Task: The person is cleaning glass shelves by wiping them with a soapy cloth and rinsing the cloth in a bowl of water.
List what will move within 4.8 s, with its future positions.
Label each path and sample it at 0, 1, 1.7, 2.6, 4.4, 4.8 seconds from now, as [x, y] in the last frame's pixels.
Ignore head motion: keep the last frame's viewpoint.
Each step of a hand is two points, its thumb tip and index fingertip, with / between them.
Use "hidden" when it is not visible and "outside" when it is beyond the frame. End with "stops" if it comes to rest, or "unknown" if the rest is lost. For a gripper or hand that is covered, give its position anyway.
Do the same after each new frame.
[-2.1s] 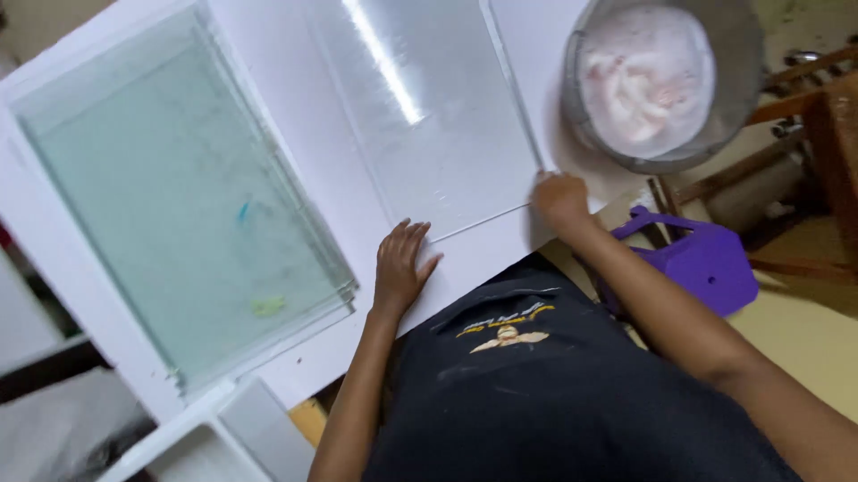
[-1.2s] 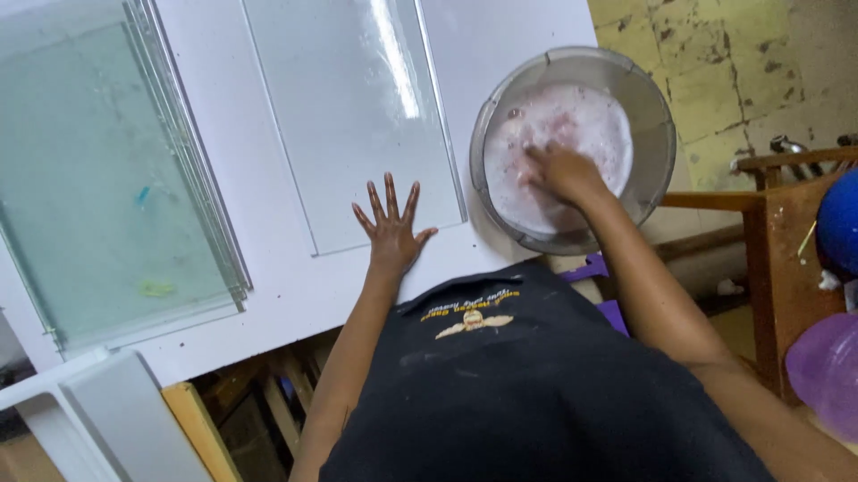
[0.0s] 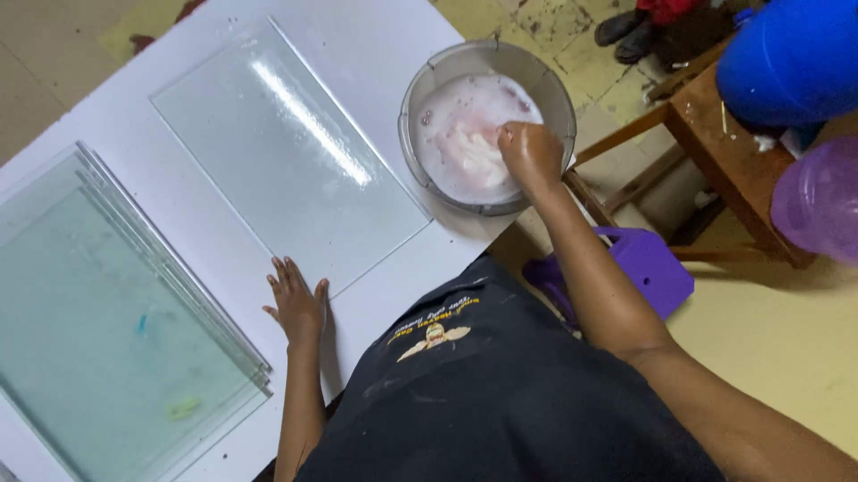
white cloth: [480, 150] [480, 150] [481, 150] [507, 125] [471, 145] [472, 134]
left hand: [323, 279]/[287, 262] [322, 281]/[287, 267] [322, 280]/[287, 267] [320, 273]/[283, 266] [418, 178]/[419, 159] [452, 103]/[446, 143]
right hand: [502, 136]/[500, 142] [504, 156]/[497, 161] [491, 136]/[489, 120] [494, 153]/[498, 149] [483, 119]/[468, 127] [449, 126]/[453, 114]

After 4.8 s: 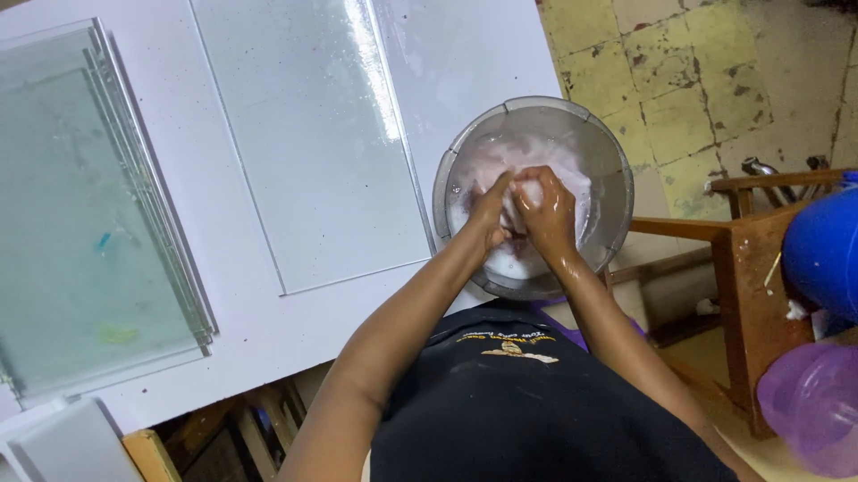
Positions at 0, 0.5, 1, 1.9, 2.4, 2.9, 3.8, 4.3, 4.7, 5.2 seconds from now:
white cloth: [523, 204] [524, 217] [510, 201] [517, 249] [526, 244] [519, 243] [519, 213] [513, 201] [543, 224] [579, 201]
left hand: [519, 164]/[494, 188] [534, 186]/[505, 196] [491, 206]/[484, 185] [509, 269]/[521, 250] [510, 258]/[527, 236] [489, 228]/[513, 214] [490, 184]/[496, 181] [524, 207]/[521, 207] [552, 192]/[553, 202] [582, 201]/[602, 179]
right hand: [504, 185]/[515, 175] [539, 175]/[535, 183] [519, 196]/[520, 187] [521, 205]/[530, 191] [504, 195]/[497, 186] [509, 195]/[502, 195] [527, 196]/[537, 188] [504, 190]/[504, 161] [564, 267]/[546, 250] [544, 174]/[542, 173]

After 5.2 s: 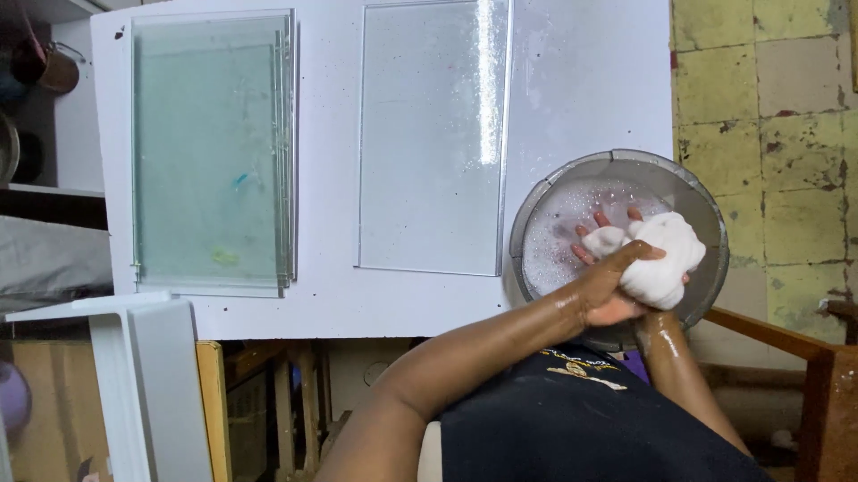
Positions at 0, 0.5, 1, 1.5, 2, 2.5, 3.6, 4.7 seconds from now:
white cloth: [657, 257] [648, 260] [628, 268] [532, 292] [418, 285] [425, 216] [473, 215] [422, 212]
left hand: [660, 257]/[687, 242] [663, 285]/[648, 273] [615, 288]/[608, 266] [475, 300]/[498, 257] [336, 293]/[341, 292] [345, 214]/[338, 189] [358, 223]/[348, 193] [353, 213]/[347, 187]
right hand: [626, 224]/[625, 222] [635, 229]/[632, 218] [616, 245]/[607, 238] [528, 264]/[525, 276] [418, 236]/[419, 262] [400, 199]/[430, 164] [464, 195]/[470, 193] [414, 218]/[402, 200]

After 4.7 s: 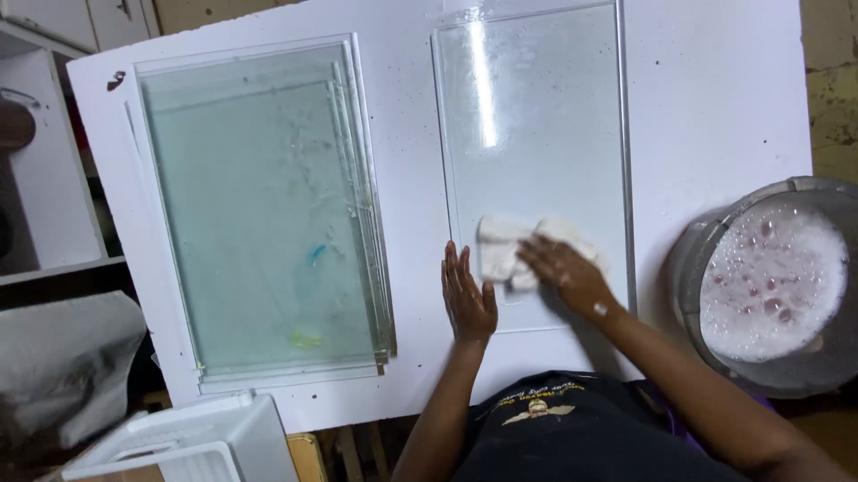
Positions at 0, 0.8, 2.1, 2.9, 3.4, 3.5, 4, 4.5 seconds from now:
clear glass shelf: [539, 171] [539, 171] [514, 186] [518, 205] [437, 225] [419, 235] [415, 227] [465, 223]
white cloth: [530, 252] [570, 296] [544, 307] [604, 288] [653, 178] [675, 134] [496, 280] [588, 277]
left hand: [488, 281]/[465, 245] [495, 294]/[488, 264] [459, 295]/[436, 276] [462, 355]/[450, 362] [388, 427]/[366, 454] [376, 433]/[357, 462] [401, 419]/[389, 436] [465, 377]/[463, 391]
right hand: [541, 267]/[522, 248] [576, 306]/[570, 304] [591, 256]/[611, 258] [623, 274]/[622, 265] [642, 167]/[684, 153] [655, 117]/[694, 102] [512, 299]/[477, 284] [646, 277]/[582, 260]

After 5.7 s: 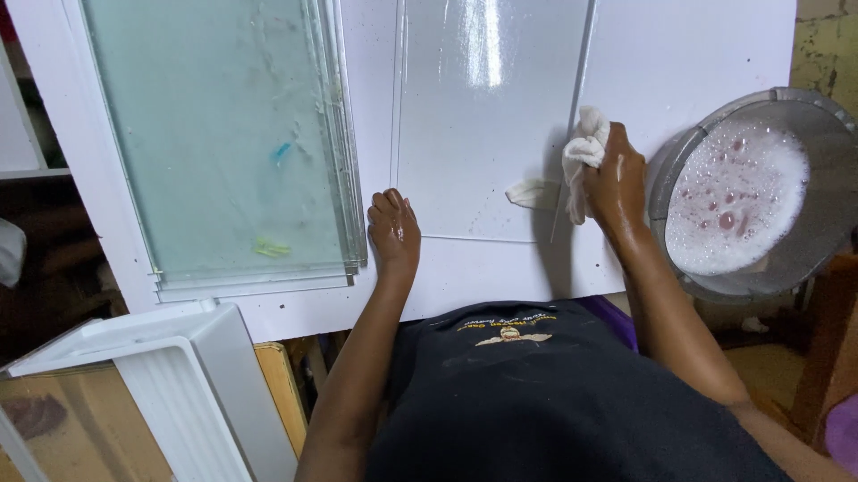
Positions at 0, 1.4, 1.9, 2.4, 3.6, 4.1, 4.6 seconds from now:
clear glass shelf: [489, 94] [491, 76] [491, 76] [491, 76] [491, 76] [491, 76] [501, 61]
white cloth: [579, 163] [495, 184] [483, 183] [470, 181] [746, 234] [720, 196] [720, 196]
left hand: [405, 201]/[392, 209] [401, 202]/[394, 171] [407, 192]/[400, 166] [421, 198]/[392, 166] [435, 241]/[407, 174] [456, 240]/[439, 177] [446, 116]/[411, 83]
right hand: [588, 158]/[597, 137] [499, 155]/[490, 136] unknown

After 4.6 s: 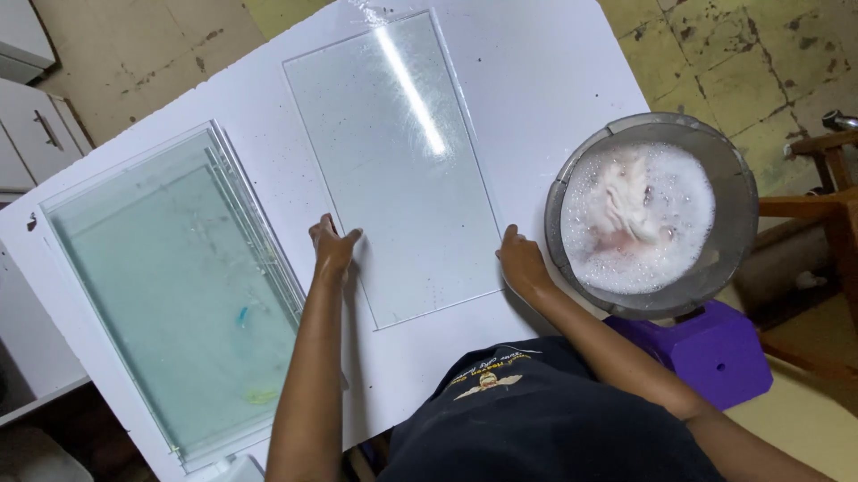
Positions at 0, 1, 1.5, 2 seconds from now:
clear glass shelf: [397, 170] [458, 88] [404, 139] [420, 132]
left hand: [363, 232]/[329, 215] [396, 213]/[373, 183] [231, 365]/[189, 380] [156, 376]/[139, 406]
right hand: [501, 251]/[512, 243] [422, 233]/[428, 221] [402, 236]/[407, 217] [326, 353]/[328, 346]

